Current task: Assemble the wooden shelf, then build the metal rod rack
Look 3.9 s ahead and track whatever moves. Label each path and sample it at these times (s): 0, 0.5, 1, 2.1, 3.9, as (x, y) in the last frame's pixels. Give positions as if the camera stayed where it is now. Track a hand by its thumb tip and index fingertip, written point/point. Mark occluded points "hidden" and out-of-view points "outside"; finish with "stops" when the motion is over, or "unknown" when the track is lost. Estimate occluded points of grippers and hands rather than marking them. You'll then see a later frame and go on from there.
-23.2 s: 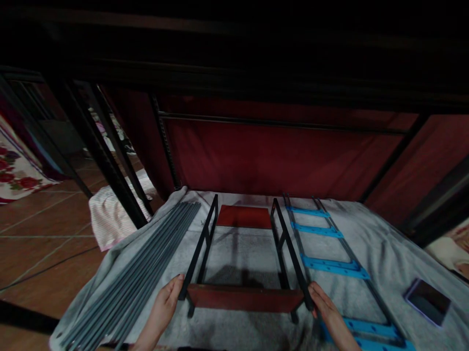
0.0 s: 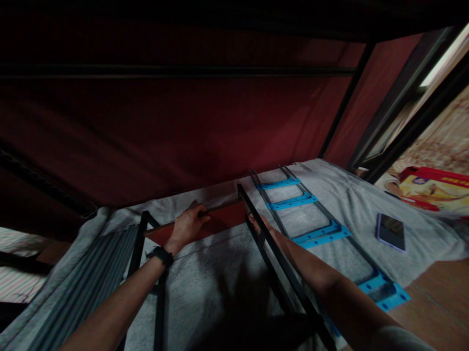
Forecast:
red-brown wooden board: (209, 223) (207, 224) (205, 226) (202, 228) (201, 231)
black metal side frame: (145, 283) (145, 283) (145, 283) (145, 283) (136, 333)
black metal side frame: (277, 261) hidden hidden (280, 257) (268, 241)
left hand: (208, 217)/(206, 216) (208, 218)/(206, 215) (209, 219)/(211, 212) (210, 217)/(213, 211) (149, 245)/(156, 237)

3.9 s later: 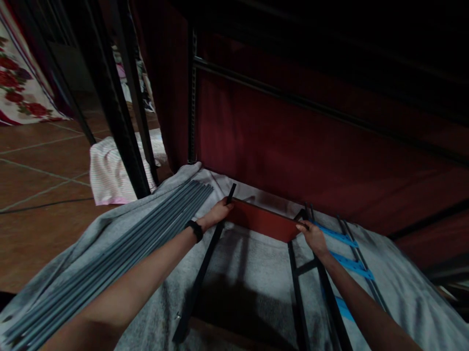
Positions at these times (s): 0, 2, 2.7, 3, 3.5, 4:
black metal side frame: (311, 273) (307, 266) stops
left hand: (233, 206)/(235, 204) (212, 207)/(212, 209) (219, 196)/(220, 199) (218, 197)/(220, 199) stops

